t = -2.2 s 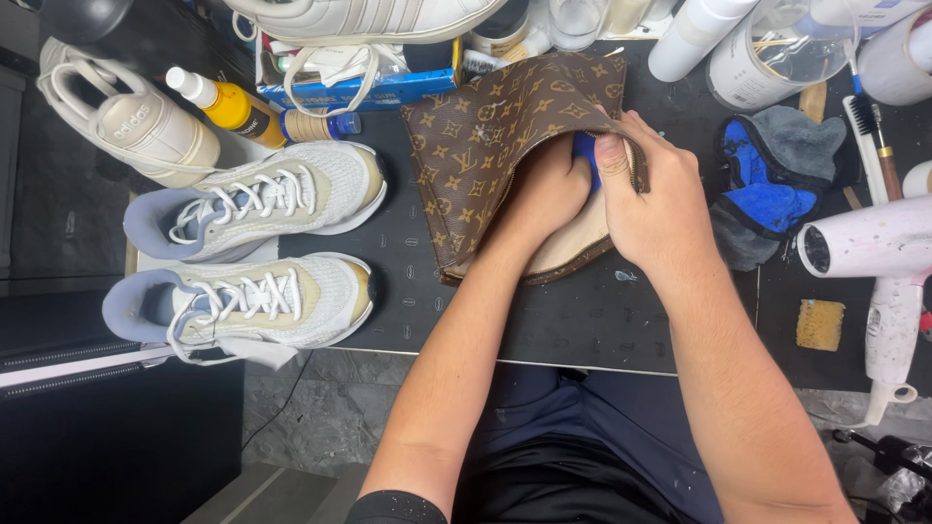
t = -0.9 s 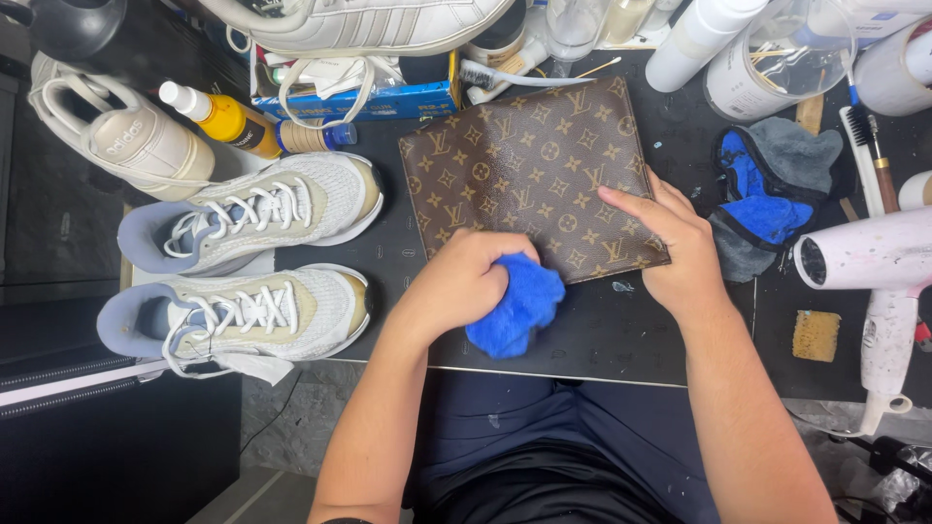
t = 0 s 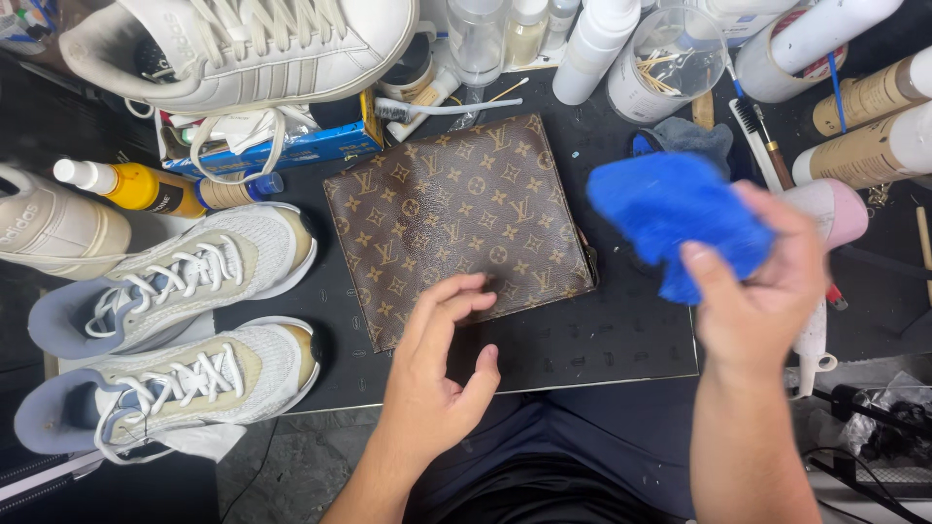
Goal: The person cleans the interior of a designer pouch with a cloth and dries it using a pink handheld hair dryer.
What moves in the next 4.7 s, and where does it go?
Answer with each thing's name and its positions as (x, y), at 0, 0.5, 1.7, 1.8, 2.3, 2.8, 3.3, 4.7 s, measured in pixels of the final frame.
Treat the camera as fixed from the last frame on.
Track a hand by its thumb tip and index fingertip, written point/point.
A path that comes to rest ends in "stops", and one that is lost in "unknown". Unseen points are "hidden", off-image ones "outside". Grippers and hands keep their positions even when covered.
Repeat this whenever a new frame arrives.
brown monogram pouch: (459, 230) (459, 230) (516, 276) (509, 274) (494, 265) (489, 255) (478, 268) (527, 269)
blue microfiber cloth: (677, 215) (667, 53) (686, 77) stops
pink and white hair dryer: (830, 218) (830, 218) (830, 218) (830, 218) (830, 218) (830, 218) (830, 218) (773, 267)
left hand: (492, 355)/(488, 297) (442, 340)/(442, 298) (393, 254)/(380, 265) (399, 253)/(392, 255) (450, 273)/(471, 216) (454, 256)/(483, 189) (480, 368)/(493, 299) (455, 309)/(486, 273)
right hand: (691, 242)/(744, 200) (691, 105)/(756, 14) (581, 281)/(629, 187) (588, 279)/(608, 185) (591, 268)/(585, 176) (584, 280)/(555, 184) (614, 269)/(567, 202) (770, 336)/(771, 315)

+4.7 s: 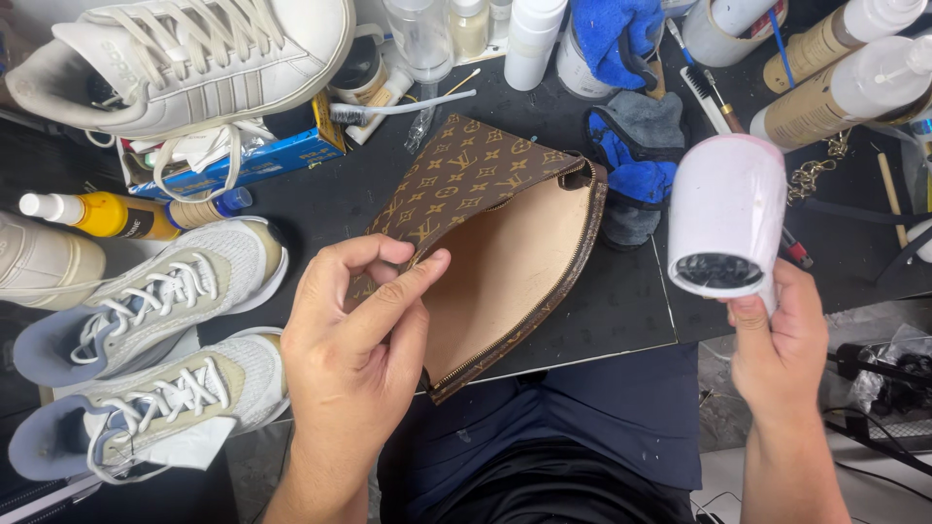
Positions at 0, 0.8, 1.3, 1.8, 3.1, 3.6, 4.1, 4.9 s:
brown monogram pouch: (488, 247) (463, 244) (463, 244) (463, 244) (463, 244) (466, 231) (453, 238) (411, 224)
pink and white hair dryer: (727, 218) (700, 183) (638, 191) (626, 186) (589, 188) (781, 215) (655, 304) (514, 190)
left hand: (414, 292)/(436, 251) (601, 347)/(580, 273) (629, 300)/(630, 254) (597, 277)/(591, 244) (591, 289)/(583, 273) (518, 329)/(497, 257) (443, 267)/(436, 263) (334, 270)/(370, 192)
right hand: (741, 291)/(743, 271) (684, 331)/(692, 260) (587, 334)/(636, 258) (601, 330)/(634, 255) (604, 342)/(626, 263) (711, 314)/(754, 272) (607, 332)/(634, 283) (521, 230)/(534, 172)

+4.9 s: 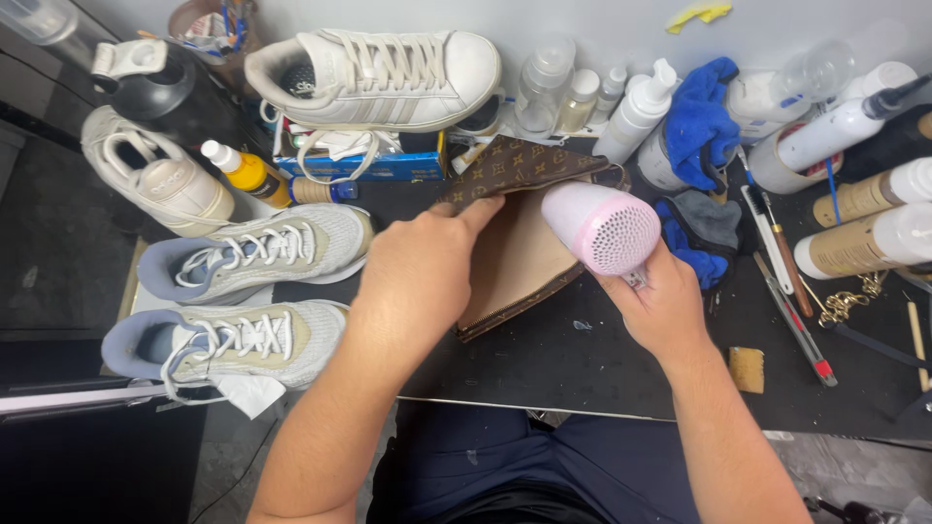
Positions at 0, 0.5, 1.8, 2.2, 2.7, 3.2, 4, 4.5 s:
brown monogram pouch: (517, 233) (518, 215) (505, 205) (513, 224) (511, 227) (511, 229) (523, 228) (521, 226)
pink and white hair dryer: (601, 229) (598, 241) (609, 218) (608, 229) (608, 243) (614, 242) (616, 236) (609, 228)
left hand: (443, 254)/(487, 201) (440, 231)/(475, 198) (472, 232)/(498, 159) (509, 272)/(505, 195) (503, 284)/(489, 171) (487, 269)/(479, 270) (463, 259)/(466, 259) (478, 231)/(474, 228)
right hand: (596, 265)/(619, 219) (590, 268)/(616, 229) (601, 261)/(625, 216) (604, 277)/(626, 229) (598, 280)/(624, 236) (607, 282)/(633, 232) (605, 276)/(640, 230) (601, 272)/(635, 227)

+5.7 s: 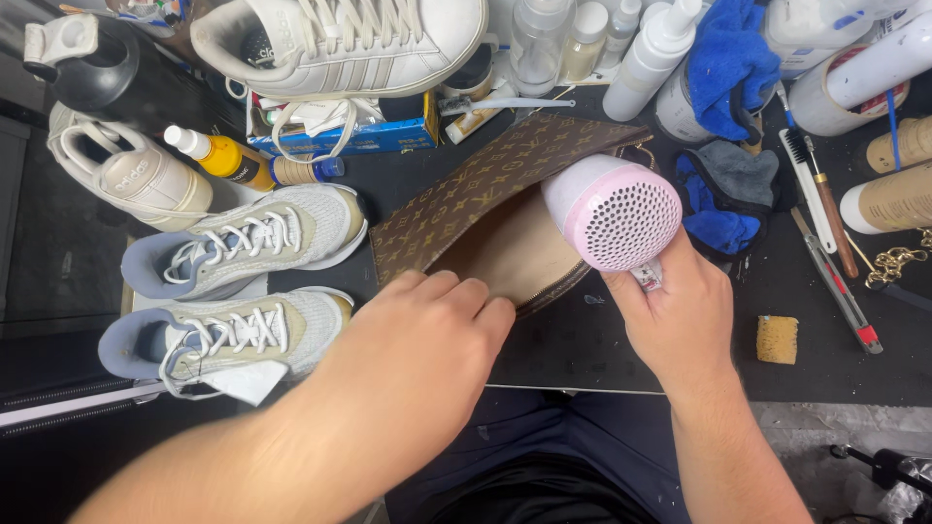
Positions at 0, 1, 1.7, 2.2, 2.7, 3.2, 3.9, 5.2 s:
brown monogram pouch: (502, 218) (497, 231) (491, 225) (495, 228) (492, 227) (516, 211) (519, 233) (507, 238)
pink and white hair dryer: (615, 214) (620, 244) (625, 228) (623, 223) (605, 242) (514, 314) (536, 332) (549, 312)
left hand: (465, 361)/(481, 333) (466, 311)/(423, 233) (430, 296)/(429, 277) (458, 320)/(418, 244) (474, 330)/(434, 244) (438, 332)/(439, 244) (410, 345)/(427, 270) (418, 218)/(443, 195)
right hand: (600, 258)/(635, 209) (602, 298)/(610, 270) (600, 292)/(595, 285) (595, 286)/(594, 274) (574, 308)/(577, 303) (532, 362)/(548, 326) (556, 376)/(585, 300) (581, 357)/(590, 311)

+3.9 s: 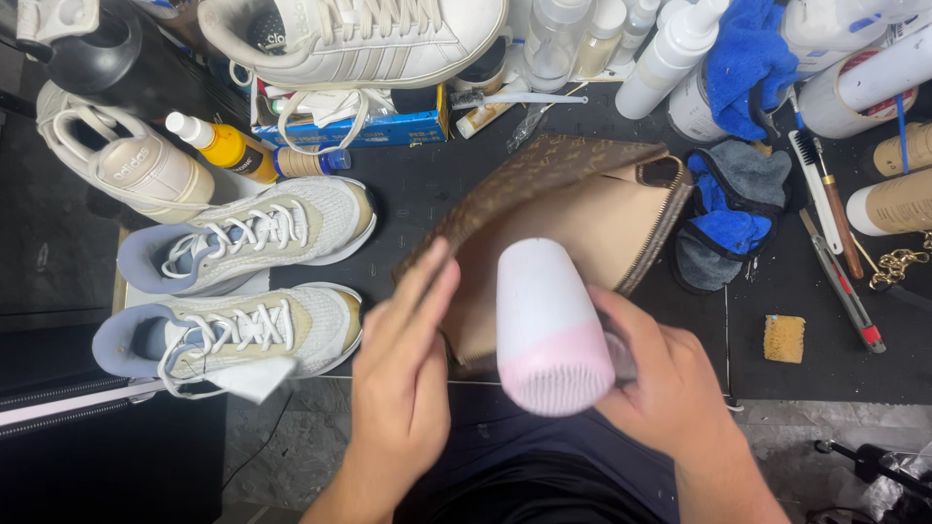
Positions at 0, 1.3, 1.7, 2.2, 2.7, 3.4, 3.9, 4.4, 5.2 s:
brown monogram pouch: (546, 226) (533, 230) (535, 227) (538, 234) (540, 226) (529, 229) (519, 230) (519, 225) (510, 228)
pink and white hair dryer: (552, 327) (562, 307) (566, 301) (579, 286) (574, 304) (624, 242) (627, 238) (621, 238) (621, 221)
left hand: (429, 339)/(450, 262) (440, 208)/(469, 184) (452, 213)/(483, 187) (456, 215)/(488, 190) (468, 251)/(479, 177) (410, 254)/(437, 223) (419, 261)/(452, 224) (407, 243)/(443, 200) (419, 245)/(404, 209)
right hand: (571, 372)/(604, 295) (594, 353)/(605, 306) (594, 352)/(608, 301) (590, 340)/(638, 309) (586, 352)/(621, 322) (629, 320)/(647, 283) (630, 323)/(637, 276) (607, 328)/(636, 263) (607, 313)/(624, 249)

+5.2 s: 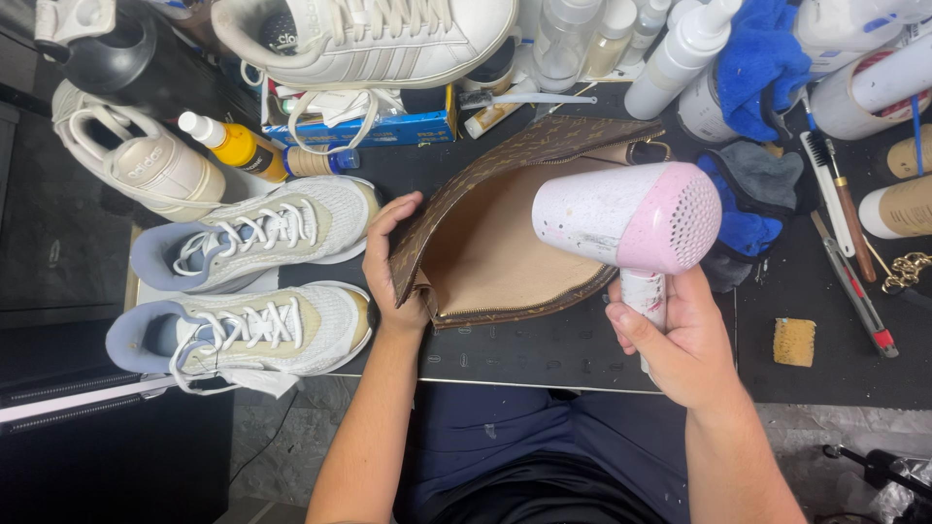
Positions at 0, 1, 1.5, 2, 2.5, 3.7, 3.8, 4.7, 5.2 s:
brown monogram pouch: (517, 226) (515, 218) (523, 218) (593, 364) (537, 280) (568, 227) (563, 229) (563, 236) (556, 236)
pink and white hair dryer: (631, 220) (630, 213) (645, 215) (703, 280) (748, 273) (713, 217) (715, 221) (706, 234) (696, 233)
left hand: (425, 242)/(410, 205) (416, 273)/(417, 207) (499, 308)/(495, 287) (542, 381)/(523, 373) (501, 365)/(490, 365) (550, 296)/(529, 277) (549, 294)/(562, 243) (506, 298)/(515, 274) (514, 338)/(530, 312)
right hand: (615, 313)/(633, 249) (614, 309)/(628, 248) (626, 310)/(644, 252) (710, 380)/(727, 320) (726, 374)/(733, 336) (682, 303)/(725, 269) (685, 307)/(726, 272) (678, 314)/(734, 274) (674, 313)/(727, 270)

